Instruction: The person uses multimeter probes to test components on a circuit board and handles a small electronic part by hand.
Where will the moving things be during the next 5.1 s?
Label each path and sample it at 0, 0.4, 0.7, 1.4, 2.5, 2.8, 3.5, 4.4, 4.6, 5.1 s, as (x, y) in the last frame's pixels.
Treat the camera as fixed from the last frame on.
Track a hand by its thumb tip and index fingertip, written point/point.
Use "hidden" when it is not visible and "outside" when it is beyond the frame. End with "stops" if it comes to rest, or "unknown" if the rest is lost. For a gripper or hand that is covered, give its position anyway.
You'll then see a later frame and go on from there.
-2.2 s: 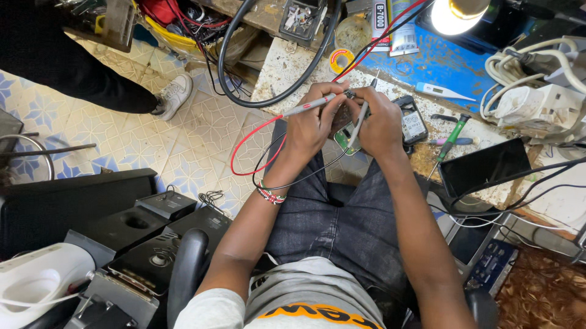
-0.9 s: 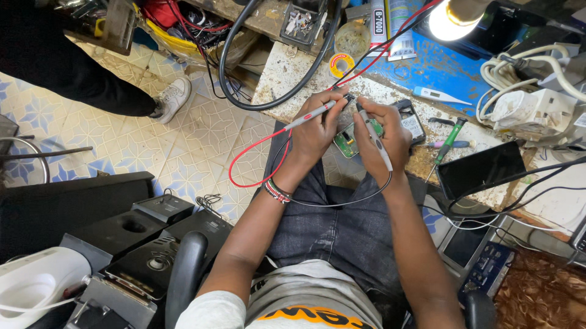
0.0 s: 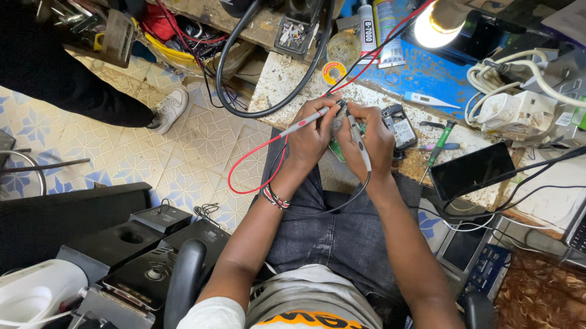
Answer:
grey multimeter probe with red lead: (306, 121) (305, 121) (305, 121) (270, 144) (277, 148) (243, 145) (262, 116) (303, 157) (309, 172) (310, 163)
grey multimeter probe with black lead: (359, 143) (351, 138) (353, 147) (356, 187) (355, 206) (349, 164) (327, 144) (380, 199) (373, 202) (375, 199)
small white phone battery: (342, 107) (341, 107) (340, 108) (338, 140) (345, 164) (347, 132) (318, 120) (339, 104) stops
green phone circuit board: (339, 148) (339, 148) (339, 148) (339, 148) (339, 148) (339, 148) (339, 148) (351, 134) stops
left hand: (340, 105)/(334, 102) (340, 107)/(333, 102) (341, 105)/(335, 101) (290, 137)/(303, 133) (301, 146)/(317, 143) (263, 137)/(281, 135) (290, 127)/(295, 125) (331, 149)/(331, 137) (340, 160)/(340, 151) (333, 139)/(335, 130)
right hand: (347, 118)/(354, 114) (342, 117)/(350, 113) (346, 120)/(352, 114) (341, 145)/(337, 140) (331, 174)/(338, 172) (340, 139)/(347, 138) (325, 125)/(320, 124) (361, 177)/(359, 145) (366, 179)/(363, 159) (369, 162)/(363, 150)

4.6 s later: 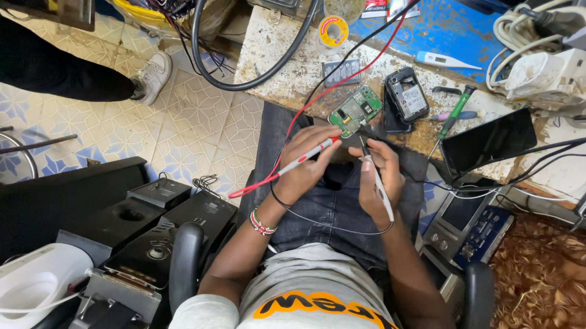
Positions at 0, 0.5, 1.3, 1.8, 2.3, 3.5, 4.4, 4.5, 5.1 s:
grey multimeter probe with red lead: (307, 155) (308, 146) (318, 108) (304, 179) (316, 190) (305, 171) (293, 154) (298, 164) (309, 162)
grey multimeter probe with black lead: (379, 186) (382, 185) (368, 195) (398, 196) (413, 190) (391, 179) (384, 201) (375, 191) (368, 179)
small white phone battery: (342, 73) (342, 73) (343, 76) (363, 154) (369, 150) (361, 132) (329, 80) stops
left hand: (342, 140)/(342, 130) (334, 117)/(336, 107) (315, 94)/(321, 82) (348, 163)/(327, 160) (354, 170)/(341, 168) (348, 142)/(326, 145) (310, 126)/(312, 103) (315, 143)/(311, 118) (343, 146)/(339, 138)
right hand: (371, 162)/(368, 138) (376, 143)/(369, 129) (358, 162)/(353, 154) (381, 169)/(357, 155) (387, 152)/(380, 147) (375, 146)/(380, 125) (378, 165)/(360, 140) (366, 159)/(359, 138) (350, 148)/(360, 143)

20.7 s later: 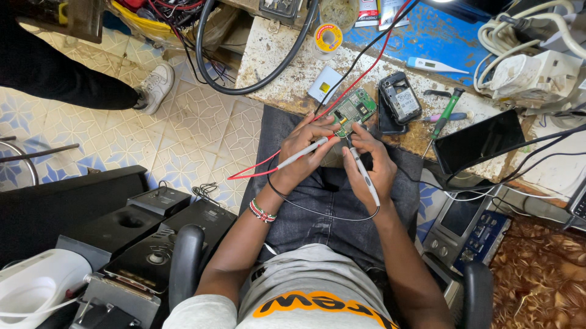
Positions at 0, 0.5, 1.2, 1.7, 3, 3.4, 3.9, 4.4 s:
grey multimeter probe with red lead: (304, 152) (303, 151) (304, 150) (304, 151) (302, 147) (276, 126) (268, 120) (294, 115)
grey multimeter probe with black lead: (364, 175) (365, 174) (365, 174) (365, 174) (372, 176) (359, 138) (340, 111) (348, 117)
small white phone battery: (325, 85) (325, 85) (325, 85) (325, 85) (325, 85) (325, 85) (332, 79) (340, 86)
green phone circuit board: (353, 111) (352, 110) (352, 109) (352, 109) (351, 110) (337, 118) stops
left hand: (339, 139)/(333, 135) (340, 138)/(332, 134) (340, 138)/(333, 134) (341, 138)/(334, 133) (340, 134)/(332, 129) (306, 106)/(297, 102) (300, 99)/(289, 95) (331, 92)/(323, 83)
right hand: (346, 148)/(353, 142) (347, 147)/(353, 141) (346, 149)/(354, 142) (347, 149)/(354, 142) (348, 148)/(355, 139) (341, 108)/(338, 97) (330, 89)/(324, 74) (330, 90)/(329, 80)

